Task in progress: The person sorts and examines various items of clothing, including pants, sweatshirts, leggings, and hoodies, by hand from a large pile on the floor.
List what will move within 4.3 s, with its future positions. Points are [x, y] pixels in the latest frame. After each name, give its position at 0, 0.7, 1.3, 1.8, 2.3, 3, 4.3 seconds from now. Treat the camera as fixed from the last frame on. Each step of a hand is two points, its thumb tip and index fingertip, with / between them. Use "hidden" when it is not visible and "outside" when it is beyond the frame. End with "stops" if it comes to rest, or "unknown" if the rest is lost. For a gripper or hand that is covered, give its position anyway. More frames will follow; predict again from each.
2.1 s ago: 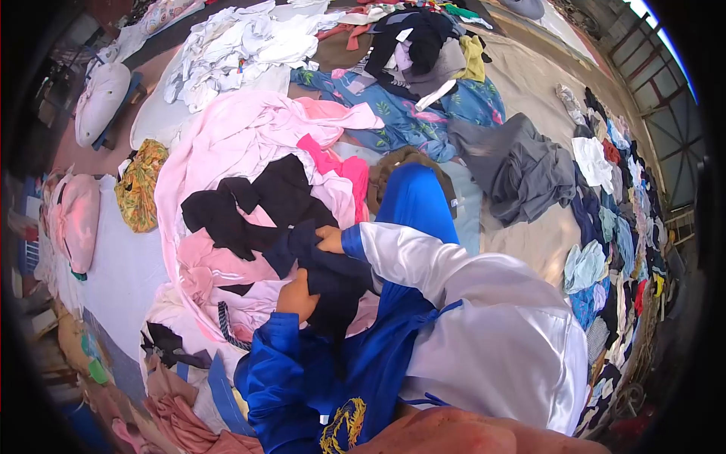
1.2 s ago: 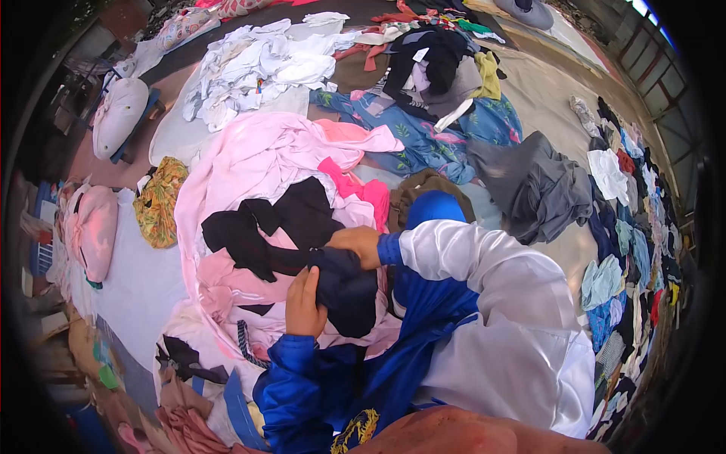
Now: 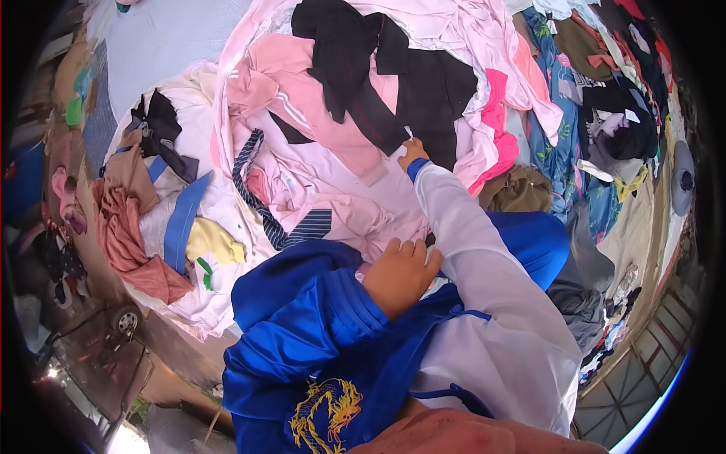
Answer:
black jacket with red zipper: [349, 59] [368, 69] [408, 145] [449, 242] [361, 178] [326, 172] [393, 153]
left hand: [422, 277]/[435, 253] [387, 228]/[379, 194] unknown
right hand: [400, 158]/[405, 141] [389, 66]/[384, 56] unknown

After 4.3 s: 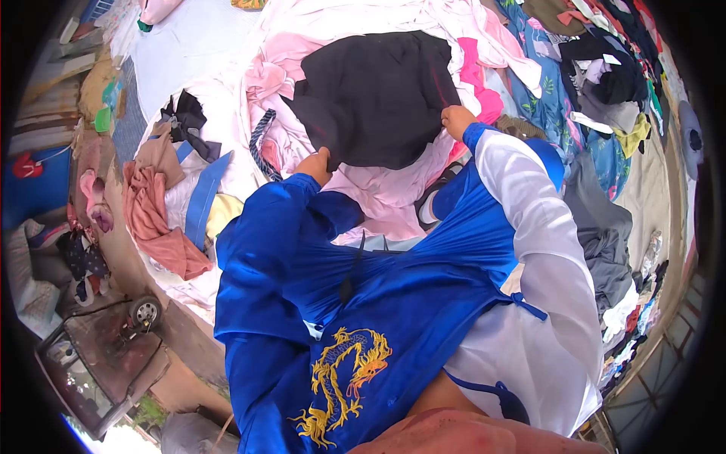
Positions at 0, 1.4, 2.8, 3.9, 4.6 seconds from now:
black jacket with red zipper: [374, 100] [387, 86] [394, 108] [392, 170] [365, 155]
left hand: [329, 170]/[325, 155] [343, 122]/[334, 118] [379, 157]/[372, 163] [360, 144]/[381, 150] [271, 92]/[280, 78]
right hand: [445, 120]/[444, 119] [439, 119]/[446, 116] [416, 152]/[428, 152] [389, 206]/[385, 196] [407, 205]/[394, 176]

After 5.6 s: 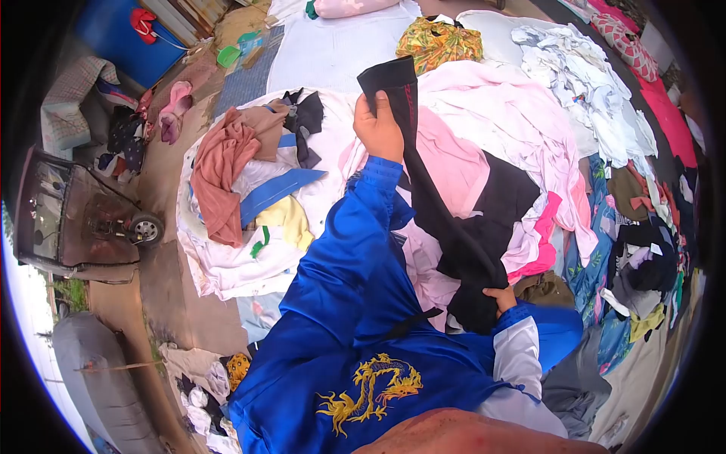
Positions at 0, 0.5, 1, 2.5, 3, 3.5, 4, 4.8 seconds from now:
black jacket with red zipper: [442, 216] [461, 253] [469, 251] [338, 151] [228, 151] stops
pink zip jacket with white stripes: [454, 165] [454, 165] [454, 165] [454, 165] [454, 165] [454, 165] [454, 165] [424, 156]
left hand: [380, 93]/[381, 87] [441, 144]/[427, 111] [464, 287]/[494, 267] [259, 117]/[273, 106] [372, 182]/[375, 171] [449, 288]/[458, 281] [461, 278]/[460, 276] [464, 247]/[464, 243]
right hand: [485, 292]/[486, 275] [481, 286]/[479, 273] [507, 273]/[485, 264] [500, 266]/[492, 264] [467, 261]/[465, 262] [448, 238]/[453, 234] [448, 225]/[454, 221] [449, 223]/[455, 224]

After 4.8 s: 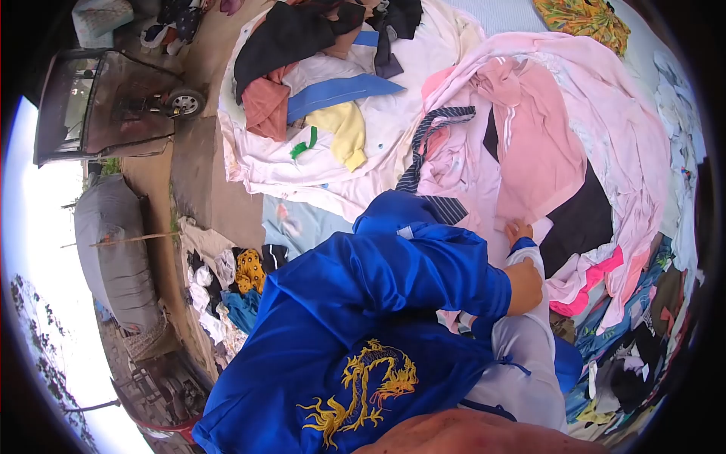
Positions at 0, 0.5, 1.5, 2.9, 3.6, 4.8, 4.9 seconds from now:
pink zip jacket with white stripes: [533, 142] [533, 138] [616, 383] [530, 288] [609, 387] [552, 360] [548, 352]
left hand: [523, 299]/[525, 292] [533, 272]/[534, 266] [555, 182]/[564, 170] [560, 297]/[589, 269] [531, 358]/[557, 334] [477, 341]/[481, 324] [472, 331]/[476, 313]
right hand: [518, 219]/[522, 220] [547, 187]/[547, 191] unknown

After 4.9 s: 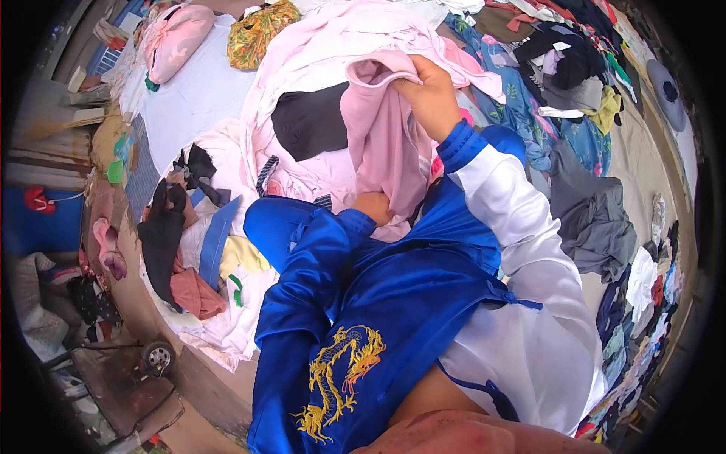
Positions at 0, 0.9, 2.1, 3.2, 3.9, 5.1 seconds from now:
pink zip jacket with white stripes: [386, 134] [389, 135] [378, 139] [342, 91] [341, 130] [358, 145]
left hand: [392, 213]/[380, 206] [390, 218]/[384, 199] [346, 130]/[350, 127] [237, 70]/[256, 50] [260, 106]/[265, 99] [309, 132]/[311, 126]
right hand: [394, 78]/[389, 63] [366, 79]/[371, 67] [351, 79]/[358, 61] [406, 123]/[441, 74] [365, 204]/[375, 202] [394, 229]/[395, 219]

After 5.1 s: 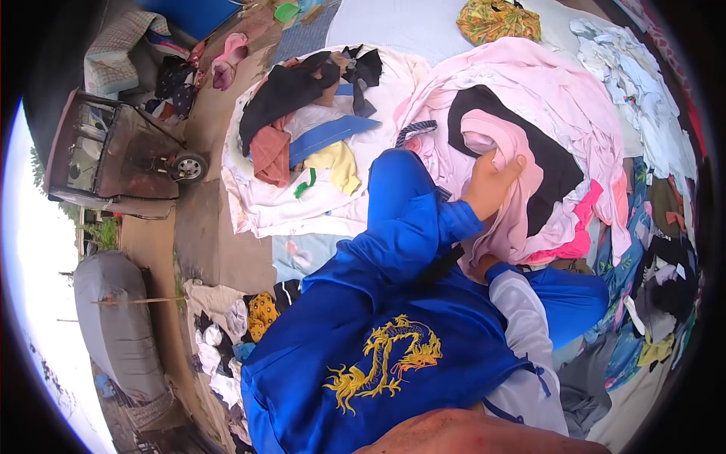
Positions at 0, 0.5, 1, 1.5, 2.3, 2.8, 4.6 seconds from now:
pink zip jacket with white stripes: [503, 182] [442, 162] [439, 157] [309, 82] [316, 100] stops
plain black garment: [544, 159] [544, 159] [544, 159] [544, 159] [544, 159] [528, 119] hidden
left hand: [522, 159]/[525, 155] [475, 117]/[476, 109] [443, 75]/[442, 71] [223, 42]/[214, 47] [495, 225]/[513, 213] [508, 201]/[516, 187] unknown
right hand: [471, 269]/[478, 263] [476, 249]/[471, 238] [540, 220]/[521, 210] [515, 228]/[514, 224] [521, 226]/[527, 221] [558, 172]/[566, 173] unknown

